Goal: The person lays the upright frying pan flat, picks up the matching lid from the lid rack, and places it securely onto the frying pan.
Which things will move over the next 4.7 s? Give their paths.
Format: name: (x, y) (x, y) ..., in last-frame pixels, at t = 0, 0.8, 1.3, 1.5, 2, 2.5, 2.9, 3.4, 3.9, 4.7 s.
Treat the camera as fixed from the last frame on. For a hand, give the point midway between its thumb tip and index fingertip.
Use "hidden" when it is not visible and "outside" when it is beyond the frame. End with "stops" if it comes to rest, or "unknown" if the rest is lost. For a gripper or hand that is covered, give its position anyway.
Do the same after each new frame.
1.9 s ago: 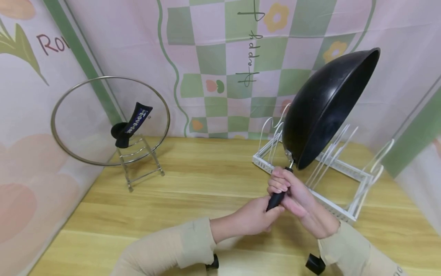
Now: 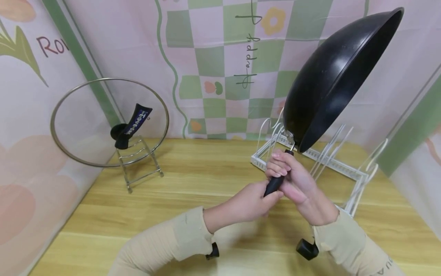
black frying pan: (336, 80) (338, 69) (333, 64) (332, 63) (325, 60) (315, 58) (304, 56) (294, 55) (280, 55) (260, 56)
left hand: (288, 198) (287, 193) (285, 191) (286, 191) (283, 190) (282, 190) (280, 190) (279, 191) stops
right hand: (288, 156) (288, 150) (285, 148) (285, 147) (283, 149) (278, 150) (272, 151) (272, 148) (266, 148) (258, 152)

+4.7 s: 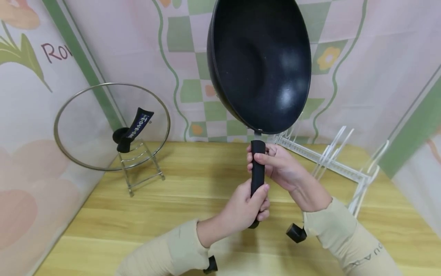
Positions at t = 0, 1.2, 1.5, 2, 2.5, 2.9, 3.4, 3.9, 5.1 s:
black frying pan: (259, 60) (238, 72) (229, 79) (228, 90) (223, 97) (216, 102) (214, 108) (213, 114) (210, 124)
left hand: (277, 191) (280, 200) (283, 203) (282, 202) (284, 201) (283, 203) (285, 205) (286, 208) (284, 210)
right hand: (259, 154) (254, 164) (253, 166) (252, 167) (252, 169) (251, 172) (251, 176) (251, 178) (249, 184)

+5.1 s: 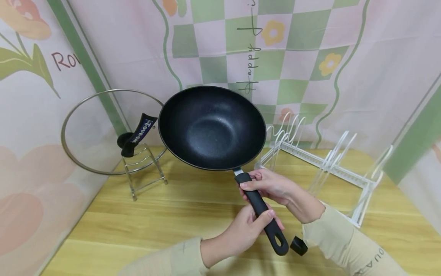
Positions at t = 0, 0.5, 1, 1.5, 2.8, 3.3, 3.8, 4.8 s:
black frying pan: (212, 129) (212, 132) (213, 136) (212, 140) (210, 149) (211, 153) (212, 156) (214, 158)
left hand: (286, 215) (285, 215) (287, 216) (285, 217) (281, 221) (282, 225) stops
right hand: (251, 188) (251, 189) (252, 191) (251, 193) (249, 200) (250, 203) stops

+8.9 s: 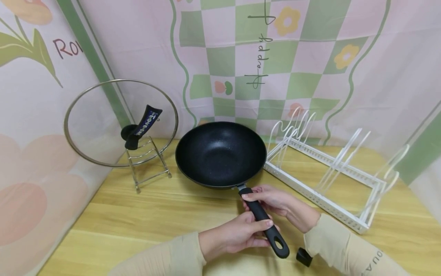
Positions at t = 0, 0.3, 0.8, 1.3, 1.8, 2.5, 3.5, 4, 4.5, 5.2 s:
left hand: (284, 222) (285, 221) (285, 220) (284, 217) (282, 219) (286, 218) (281, 216) (265, 210) (235, 188) (185, 159)
right hand: (254, 201) (254, 200) (254, 199) (254, 199) (252, 199) (255, 198) (260, 199) (262, 199) (264, 198) (254, 186)

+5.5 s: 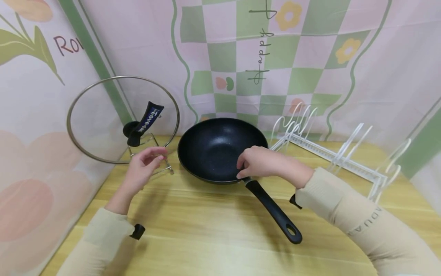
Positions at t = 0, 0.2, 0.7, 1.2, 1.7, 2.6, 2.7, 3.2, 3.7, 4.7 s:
left hand: (174, 154) (167, 154) (153, 152) (143, 152) (142, 150) (161, 148) (162, 147) (164, 145) stops
right hand: (247, 173) (240, 168) (220, 156) (205, 149) (189, 155) (172, 167) (171, 169) (175, 167) stops

